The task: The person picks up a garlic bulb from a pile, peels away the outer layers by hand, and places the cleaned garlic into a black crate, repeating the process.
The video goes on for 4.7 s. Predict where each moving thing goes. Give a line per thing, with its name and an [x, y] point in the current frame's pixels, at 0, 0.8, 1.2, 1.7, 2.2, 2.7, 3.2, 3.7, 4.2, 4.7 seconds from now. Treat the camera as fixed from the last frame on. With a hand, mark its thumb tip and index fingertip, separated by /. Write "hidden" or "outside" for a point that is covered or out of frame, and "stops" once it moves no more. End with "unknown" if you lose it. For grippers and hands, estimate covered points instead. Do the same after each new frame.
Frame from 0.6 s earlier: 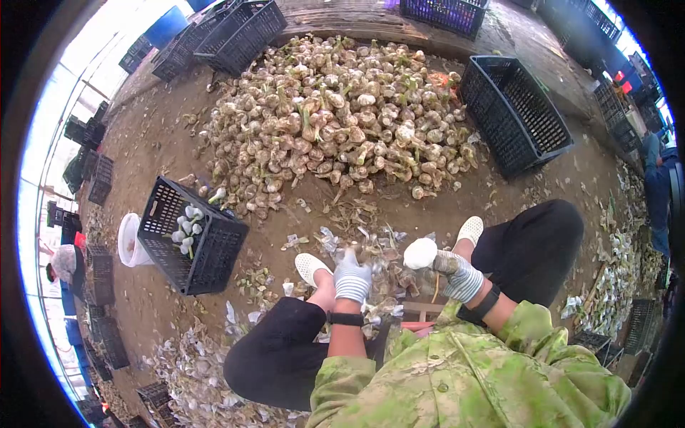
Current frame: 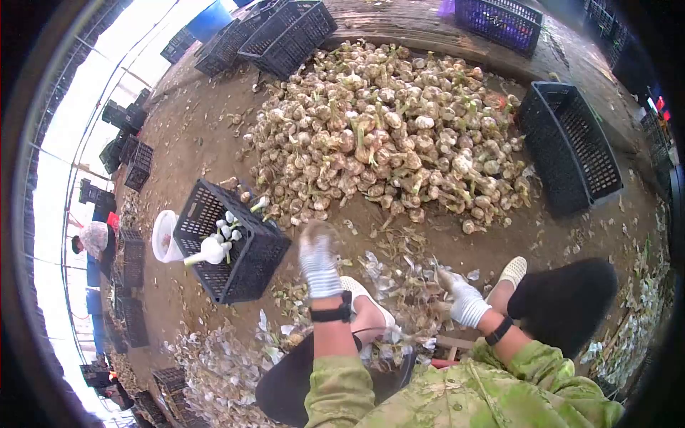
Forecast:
garlic bulb with green stalk: hidden [357, 180] [451, 282] [457, 298] [443, 313] [448, 300] [428, 317] [475, 304] [468, 314] [478, 317]
left hand: [321, 231]/[317, 221] [365, 183]/[353, 180] [463, 293]/[444, 264] [461, 316]/[452, 282] [427, 299]/[447, 293] [432, 291]/[433, 283] [417, 326]/[421, 286] [459, 312]/[459, 304] [450, 299]/[447, 293] [395, 297]/[398, 290]
right hand: [439, 306]/[442, 272] [445, 275]/[446, 260] [469, 268]/[463, 263] [469, 284]/[465, 278] [466, 309]/[461, 304] [471, 289]/[465, 280] [456, 322]/[454, 296] [472, 317]/[472, 290] [477, 328]/[464, 298] [489, 325]/[468, 310]

